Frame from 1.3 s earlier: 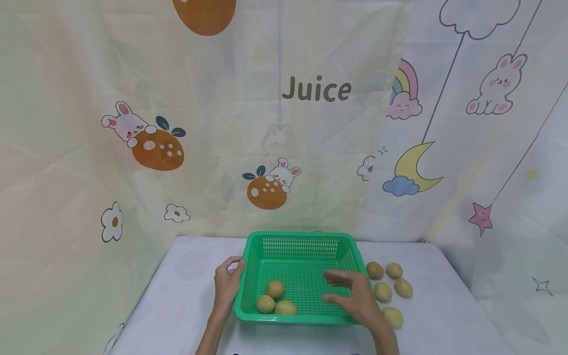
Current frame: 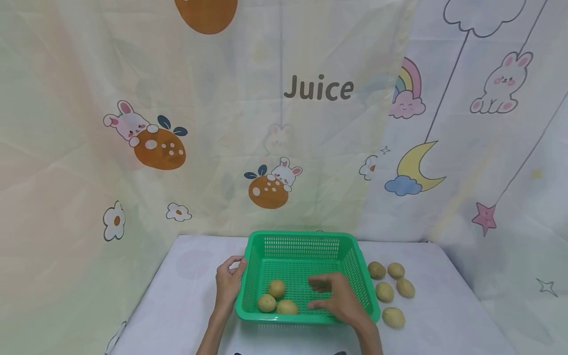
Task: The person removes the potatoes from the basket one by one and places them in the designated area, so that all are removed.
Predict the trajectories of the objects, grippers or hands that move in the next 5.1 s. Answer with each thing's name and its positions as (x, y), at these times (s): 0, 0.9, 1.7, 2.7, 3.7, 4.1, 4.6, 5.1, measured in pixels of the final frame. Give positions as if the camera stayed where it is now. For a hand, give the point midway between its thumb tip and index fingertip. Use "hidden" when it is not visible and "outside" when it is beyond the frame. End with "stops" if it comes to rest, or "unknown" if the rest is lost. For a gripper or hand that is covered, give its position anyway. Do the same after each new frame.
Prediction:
oval yellow potato: (287, 309) (287, 309) (287, 308) (287, 308) (288, 301) (293, 295) (300, 291) (306, 285)
right hand: (307, 295) (298, 301) (292, 306) (289, 311) (288, 304) (293, 298) (299, 292) (306, 287)

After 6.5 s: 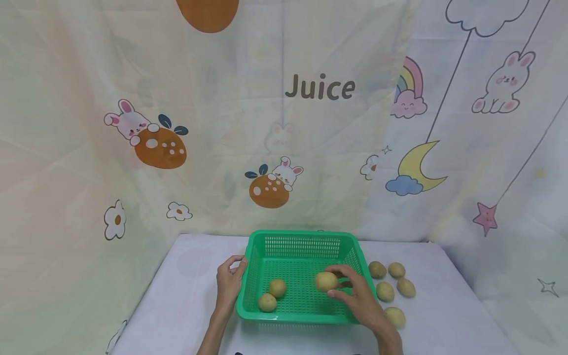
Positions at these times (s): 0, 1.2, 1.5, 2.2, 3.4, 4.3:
oval yellow potato: (327, 282) (354, 282) (362, 281) (384, 287) (405, 299) (417, 310)
right hand: (328, 282) (356, 282) (364, 282) (388, 285) (409, 299) (420, 310)

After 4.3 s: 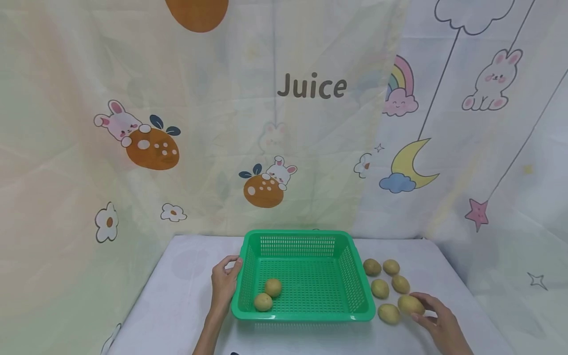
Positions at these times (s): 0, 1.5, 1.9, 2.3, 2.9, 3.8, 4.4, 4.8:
oval yellow potato: (411, 306) (419, 314) stops
right hand: (414, 306) (422, 314) (422, 317) (422, 316) (419, 314) (422, 310) (416, 299) (405, 292)

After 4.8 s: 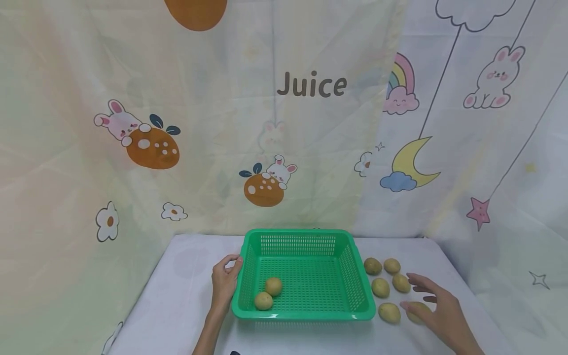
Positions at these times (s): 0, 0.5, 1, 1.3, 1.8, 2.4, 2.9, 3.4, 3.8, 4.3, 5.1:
right hand: (406, 291) (386, 283) (359, 278) (345, 277) (331, 276) (321, 278) (316, 278) (313, 278) (309, 278) (306, 280) (294, 283)

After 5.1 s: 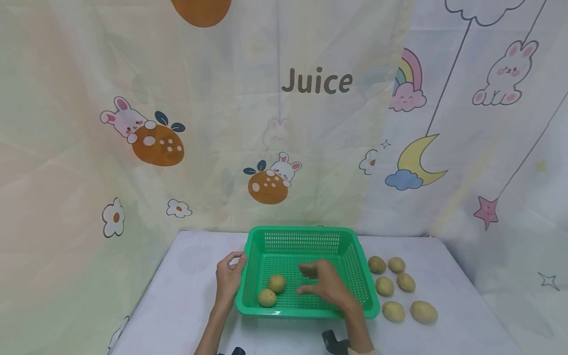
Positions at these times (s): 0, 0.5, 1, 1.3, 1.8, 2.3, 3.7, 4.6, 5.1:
round yellow-brown potato: (277, 283) (277, 283) (277, 283) (277, 283) (277, 283) (277, 283) (277, 283) (280, 278) (287, 268)
right hand: (298, 281) (291, 280) (286, 280) (283, 282) (280, 283) (279, 283) (277, 287) (281, 280) (288, 268)

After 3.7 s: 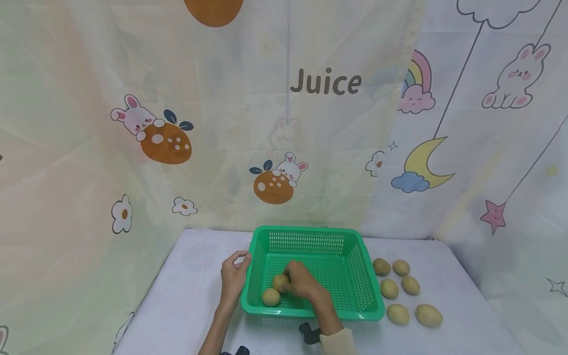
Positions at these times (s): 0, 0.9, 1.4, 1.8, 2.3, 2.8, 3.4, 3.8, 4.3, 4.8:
round yellow-brown potato: (281, 283) (285, 278) (292, 268) (300, 267) (305, 269) (310, 270) (313, 271) (318, 271) (326, 273) (337, 278)
right hand: (282, 287) (285, 279) (293, 268) (300, 268) (306, 270) (311, 270) (315, 271) (320, 271) (330, 272) (340, 277)

